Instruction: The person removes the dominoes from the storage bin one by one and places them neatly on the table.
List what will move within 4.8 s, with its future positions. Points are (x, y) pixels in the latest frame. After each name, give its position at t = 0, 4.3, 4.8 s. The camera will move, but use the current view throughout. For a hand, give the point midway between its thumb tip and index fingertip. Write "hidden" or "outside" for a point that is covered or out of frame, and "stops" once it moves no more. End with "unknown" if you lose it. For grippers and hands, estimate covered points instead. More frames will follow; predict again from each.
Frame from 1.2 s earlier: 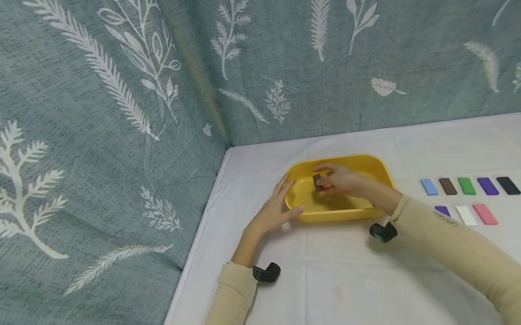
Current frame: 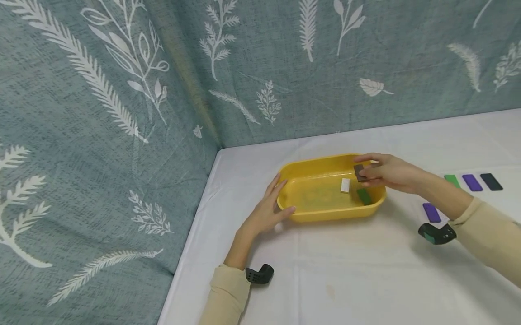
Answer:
brown domino: (360, 172) (492, 195) (492, 195)

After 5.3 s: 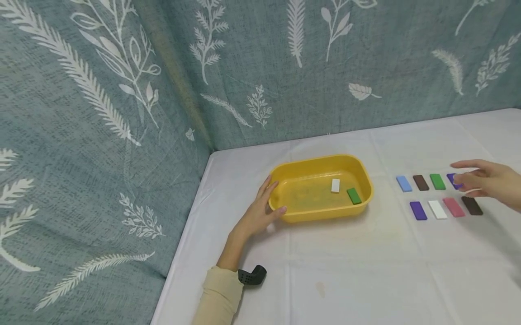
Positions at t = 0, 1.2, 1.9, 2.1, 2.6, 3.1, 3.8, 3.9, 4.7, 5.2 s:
white domino: (335, 185) (335, 185) (335, 185) (335, 185) (333, 188) (315, 192) (291, 195) (291, 194) (287, 194) (279, 196)
right hand: (434, 169) (339, 169) (324, 176) (323, 176) (317, 177) (300, 182) (280, 190) (279, 189) (275, 187) (268, 192)

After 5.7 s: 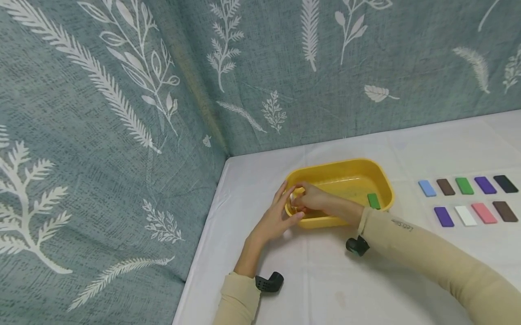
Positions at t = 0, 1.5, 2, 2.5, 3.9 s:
white domino: (293, 200) hidden (295, 207) (296, 204) (338, 184)
right hand: (283, 194) (283, 196) (283, 196) (284, 192) (325, 177)

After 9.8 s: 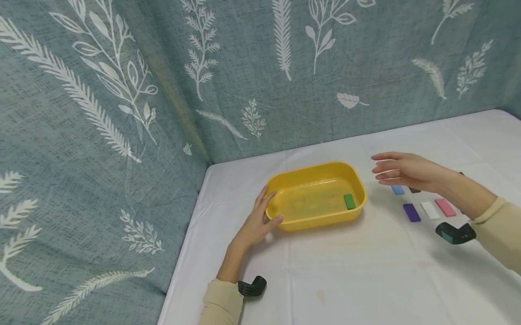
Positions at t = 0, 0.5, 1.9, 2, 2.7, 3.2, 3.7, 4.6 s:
green domino: (349, 201) (349, 201) (349, 201) (349, 201) (340, 203) (339, 202) (334, 202) (310, 207)
right hand: (362, 162) (333, 170) (317, 177) (316, 177) (308, 181) (311, 180) (315, 180) (302, 188)

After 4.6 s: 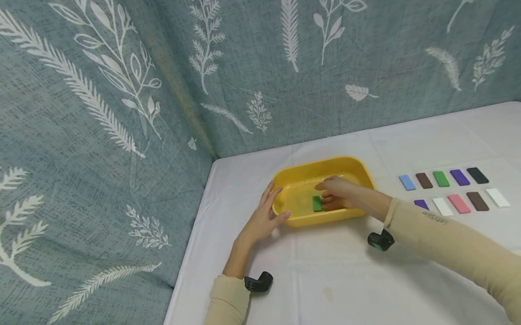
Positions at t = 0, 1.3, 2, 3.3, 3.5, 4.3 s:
green domino: (317, 203) (288, 219) (283, 221) (274, 215) (278, 213) (325, 194)
right hand: (309, 184) (279, 200) (271, 204) (264, 206) (268, 205) (309, 184)

